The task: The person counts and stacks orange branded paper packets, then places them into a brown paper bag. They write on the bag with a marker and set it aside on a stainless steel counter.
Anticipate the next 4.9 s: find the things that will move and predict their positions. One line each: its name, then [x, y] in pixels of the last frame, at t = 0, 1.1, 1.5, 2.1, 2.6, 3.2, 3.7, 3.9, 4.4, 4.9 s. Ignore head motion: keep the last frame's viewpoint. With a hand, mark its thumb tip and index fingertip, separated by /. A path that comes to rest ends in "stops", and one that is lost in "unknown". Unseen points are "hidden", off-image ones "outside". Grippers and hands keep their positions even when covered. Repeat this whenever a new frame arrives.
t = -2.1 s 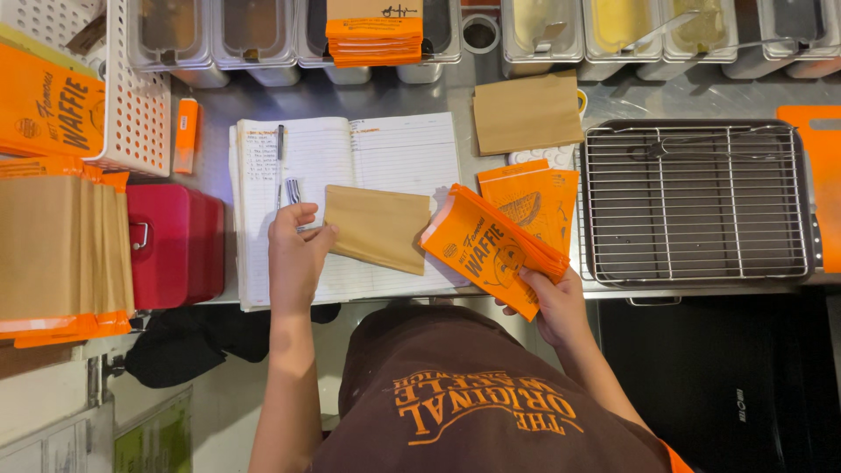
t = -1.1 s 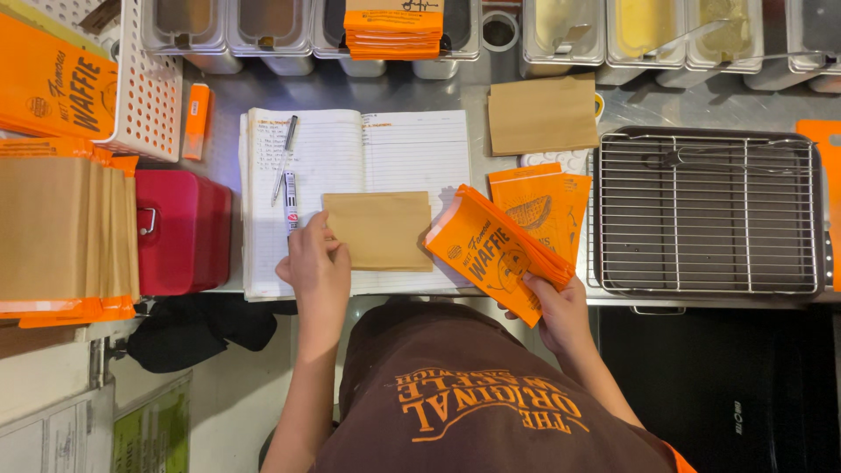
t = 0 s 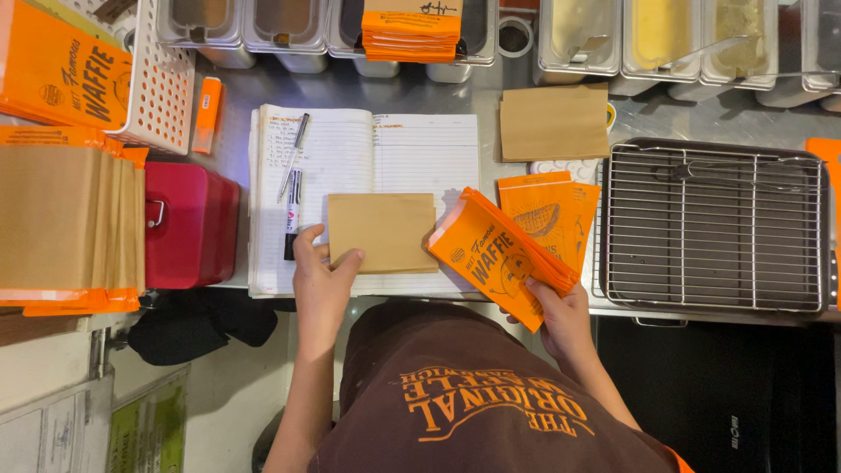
brown paper sleeve: [381, 233] [413, 220] [402, 225] [394, 295] [383, 326] [393, 328] [407, 291] [416, 271] [461, 258] [500, 222]
stack of orange waffle packets: [501, 256] [501, 264] [513, 264] [545, 322] [531, 338] [534, 334] [542, 314] [538, 299] [559, 297] [577, 279]
left hand: [357, 253]/[320, 228] [387, 250]/[383, 245] [378, 216]/[385, 214] [300, 264]/[359, 269] [291, 317]/[361, 298] [293, 321]/[370, 308] [361, 284]/[376, 282] [389, 301]/[400, 256] [418, 242]/[430, 221] [473, 222]/[459, 215]
right hand: [532, 281]/[526, 264] [536, 286]/[530, 270] [548, 288]/[539, 271] [593, 325]/[579, 309] [576, 336]/[560, 323] [569, 338]/[552, 320] [573, 318]/[560, 293] [569, 308]/[559, 279] [569, 295]/[569, 272] [575, 272]/[577, 246]

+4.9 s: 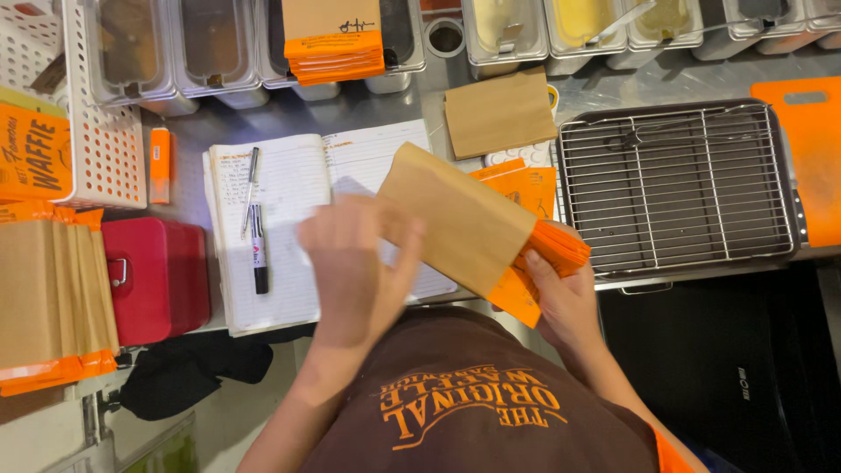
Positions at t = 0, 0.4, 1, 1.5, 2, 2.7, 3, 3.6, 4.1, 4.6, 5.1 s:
brown paper sleeve: [456, 218] [433, 194] [435, 190] [443, 207] [445, 210] [465, 209] [423, 208] [422, 238] [386, 236] [397, 231] [397, 231]
stack of orange waffle packets: [536, 263] [508, 250] [503, 246] [467, 220] [448, 214] [465, 209] [423, 208] [422, 238] [386, 236] [397, 231] [397, 231]
black and white marker: [259, 248] [259, 248] [259, 248] [259, 248] [259, 248] [259, 248] [259, 248] [259, 248] [255, 231] [361, 275] [340, 192]
left hand: [417, 225]/[401, 220] [471, 250]/[456, 244] [469, 245]/[449, 241] [491, 270]/[479, 269] [498, 272]/[488, 267] [440, 202]/[431, 135] [376, 186]/[383, 166] [390, 274]/[396, 262] [270, 243]/[247, 249] [388, 262]/[378, 278] [370, 176]/[362, 172]
right hand: [533, 256]/[531, 230] [515, 242]/[518, 233] [509, 238]/[516, 228] [520, 238]/[530, 224] [548, 238]/[536, 207] [516, 240]/[504, 209] [483, 263]/[470, 234] [455, 195]/[451, 178] [428, 260]/[421, 225] [414, 288]/[414, 307] [407, 253]/[393, 220]

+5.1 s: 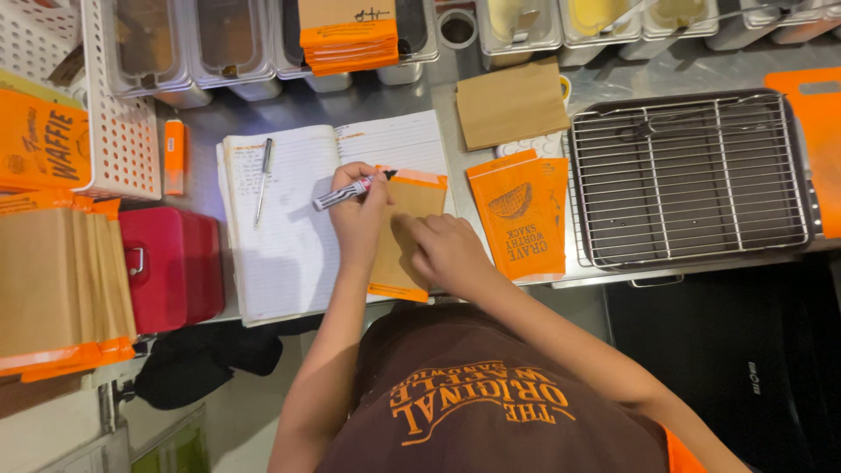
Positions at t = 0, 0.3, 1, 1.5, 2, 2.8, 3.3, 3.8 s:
black and white marker: [352, 191] [351, 188] [367, 184] [377, 185] [385, 182] [394, 185] [371, 198] [375, 250]
left hand: [382, 175]/[374, 171] [375, 181]/[373, 185] [385, 181]/[381, 189] [395, 182]/[392, 186] [404, 183]/[401, 189] [415, 187]/[411, 189] [392, 195]/[387, 198] [402, 247]/[401, 249]
right hand: [419, 251]/[404, 218] [442, 227]/[425, 193] [444, 227]/[427, 190] [445, 226]/[428, 189] [445, 225]/[428, 190] [447, 222]/[429, 188] [447, 223]/[428, 193] [438, 234]/[425, 248]

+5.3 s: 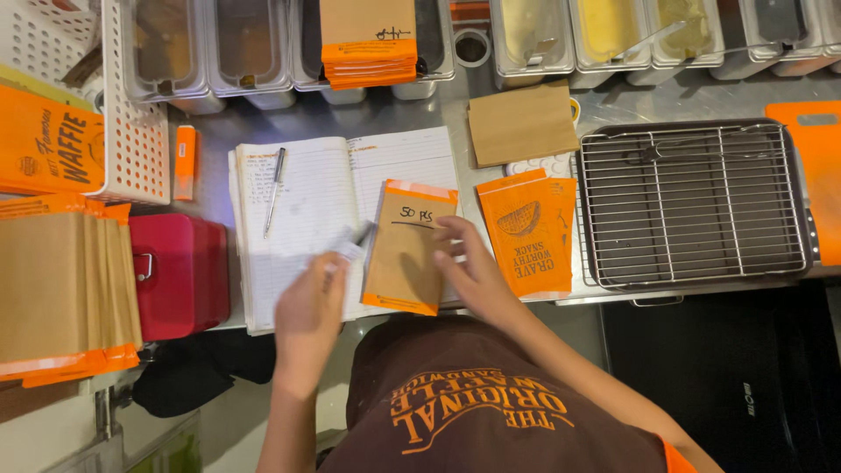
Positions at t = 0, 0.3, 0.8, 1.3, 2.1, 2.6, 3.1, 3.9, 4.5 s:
brown paper sleeve: [410, 247] [410, 247] [444, 229] [533, 87] [411, 6] hidden hidden hidden hidden
stack of orange waffle packets: [410, 247] [410, 247] [444, 229] [533, 87] [411, 10] hidden hidden hidden hidden
black and white marker: [347, 251] [235, 231] stops
pile of labeled packet bundles: [369, 38] [369, 38] [369, 38] [363, 21] outside [338, 2] outside [349, 3] [321, 24]
left hand: [343, 269]/[335, 258] [384, 266]/[361, 239] [409, 234]/[411, 225] [347, 5]/outside outside outside outside [362, 110]/[422, 12] [399, 158]/[364, 77]
right hand: [440, 259]/[442, 226] [473, 272]/[474, 240] [462, 243]/[458, 222] [569, 113]/[571, 68] [435, 31]/outside [390, 17]/outside outside outside [464, 124]/[475, 34]

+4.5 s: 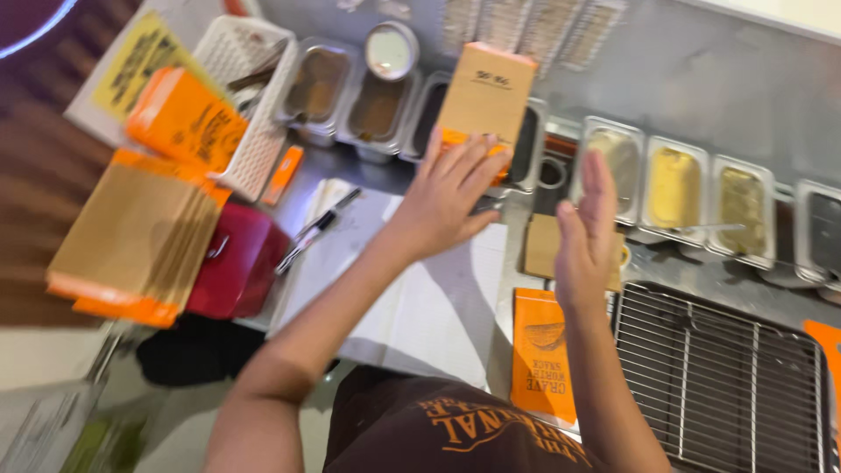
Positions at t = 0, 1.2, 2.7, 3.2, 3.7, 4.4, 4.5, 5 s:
brown paper sleeve: [121, 230] [108, 221] [228, 321] [421, 344] [474, 288] [436, 275] [380, 238] [546, 217]
stack of orange waffle packets: [121, 230] [114, 221] [244, 323] [423, 347] [473, 292] [498, 318] [486, 298] [470, 329]
left hand: [497, 221]/[504, 153] [166, 212]/[161, 174] [203, 410]/[226, 404] [383, 319]/[381, 257] [424, 271]/[414, 246] [387, 256]/[381, 261] [329, 226]/[321, 229] [485, 214]/[486, 185]
right hand: [564, 210]/[596, 154] [338, 324]/[335, 296] [384, 331]/[340, 320] [474, 364]/[468, 331] [524, 317]/[523, 300] [523, 316]/[515, 302] [539, 309]/[532, 295] [516, 340]/[507, 325]

